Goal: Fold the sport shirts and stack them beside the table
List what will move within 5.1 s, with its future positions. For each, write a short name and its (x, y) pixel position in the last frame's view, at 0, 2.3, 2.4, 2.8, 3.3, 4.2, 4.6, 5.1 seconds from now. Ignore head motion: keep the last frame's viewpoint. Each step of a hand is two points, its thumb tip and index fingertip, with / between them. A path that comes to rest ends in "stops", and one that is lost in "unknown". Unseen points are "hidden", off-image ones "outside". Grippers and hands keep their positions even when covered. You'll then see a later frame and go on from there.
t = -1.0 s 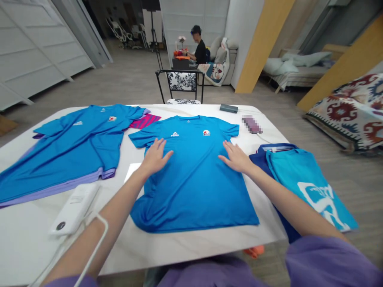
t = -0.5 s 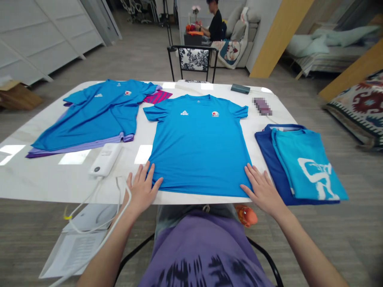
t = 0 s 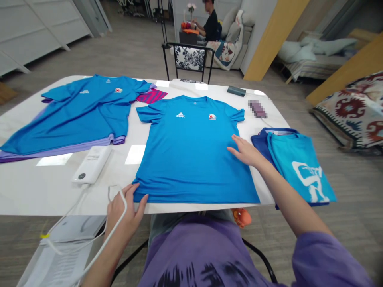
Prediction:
blue sport shirt: (194, 143) (201, 148) (205, 147) (204, 150) (200, 142) (203, 141) (206, 147) (204, 150)
left hand: (146, 195)/(139, 181) (192, 209)/(199, 201) (194, 200)/(199, 194) (188, 191)/(192, 170) (189, 193)/(191, 172) (202, 197)/(205, 176) (233, 199)/(231, 181) (264, 207)/(258, 197)
right hand: (228, 148)/(230, 135) (211, 101)/(212, 105) (217, 105)/(219, 105) (184, 99)/(189, 101) (182, 94)/(184, 93) (183, 121)/(184, 114) (213, 109)/(215, 105) (240, 111)/(243, 112)

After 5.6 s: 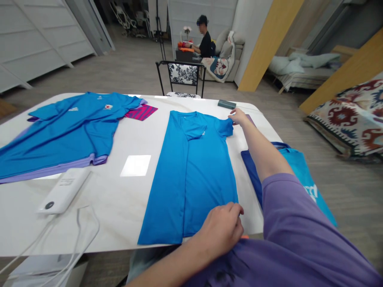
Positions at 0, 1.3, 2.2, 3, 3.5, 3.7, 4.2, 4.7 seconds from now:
blue sport shirt: (193, 167) (180, 169) (186, 160) (186, 166) (185, 162) (184, 159) (180, 162) (175, 162)
left hand: (237, 222)/(243, 216) (176, 188)/(175, 174) (178, 196)/(179, 171) (184, 202)/(178, 173) (182, 197)/(175, 171) (181, 197)/(173, 171) (178, 198)/(172, 173) (174, 217)/(169, 214)
right hand: (229, 118)/(231, 114) (199, 145)/(198, 145) (198, 114)/(199, 113) (184, 118)/(185, 118) (171, 117)/(169, 117) (172, 116)/(170, 113) (171, 114)/(171, 109) (185, 241)/(186, 226)

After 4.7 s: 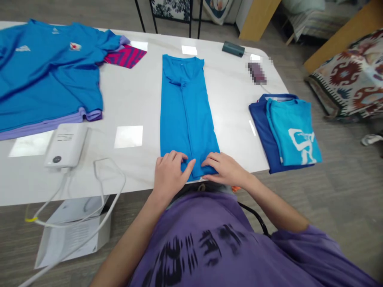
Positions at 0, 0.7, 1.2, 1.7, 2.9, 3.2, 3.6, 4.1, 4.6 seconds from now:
blue sport shirt: (187, 110) (190, 115) (191, 124) (203, 156) (231, 80) (321, 85) (304, 135) (289, 137) (297, 130)
left hand: (192, 161)/(185, 161) (192, 163)/(186, 150) (166, 192)/(182, 183) (182, 204)/(201, 196) (209, 42)/(178, 22) unknown
right hand: (204, 178)/(203, 169) (215, 184)/(208, 167) (223, 180)/(214, 178) (269, 198)/(251, 193) (280, 43)/(267, 43) outside (349, 92)/(356, 86) (283, 124)/(287, 111) (185, 100)/(182, 97)

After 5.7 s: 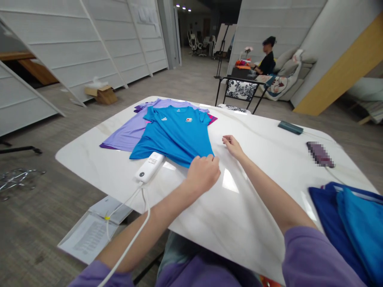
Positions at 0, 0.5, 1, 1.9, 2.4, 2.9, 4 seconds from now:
blue sport shirt: (177, 136) (220, 183) (235, 179) (254, 169) (258, 201) (261, 218) (237, 183)
left hand: (216, 166)/(214, 166) (308, 281)/(294, 269) (213, 144)/(208, 139) (226, 151)/(221, 141) (206, 201)/(201, 181) (182, 206)/(176, 205) (209, 146)/(207, 139)
right hand: (223, 139)/(223, 138) (235, 144)/(238, 144) (290, 148)/(294, 147) (263, 158)/(268, 149) (279, 247)/(286, 219) unknown

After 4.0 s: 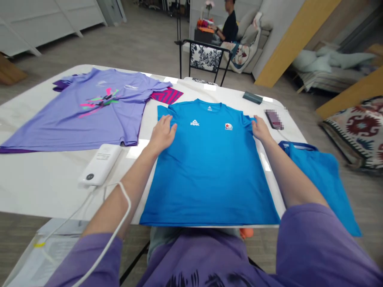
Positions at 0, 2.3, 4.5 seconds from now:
blue sport shirt: (209, 159) (221, 161) (221, 162)
left hand: (176, 127)/(172, 119) (210, 210)/(209, 206) (281, 231)/(277, 213)

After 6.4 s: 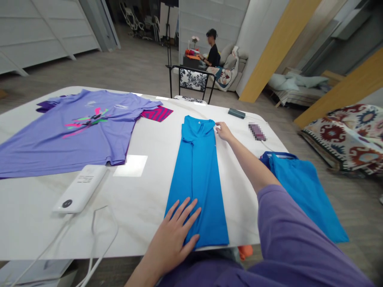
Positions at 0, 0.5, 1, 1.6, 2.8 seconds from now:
blue sport shirt: (197, 175) (199, 173) (200, 172) (198, 175) (208, 193)
left hand: (195, 232)/(205, 210) (193, 230)/(203, 202) (191, 230)/(204, 203) (183, 254)/(187, 216) (183, 160)/(181, 163)
right hand: (215, 128)/(213, 125) (212, 118)/(213, 119) (212, 121)/(212, 119) (219, 247)/(209, 217) (238, 166)/(233, 165)

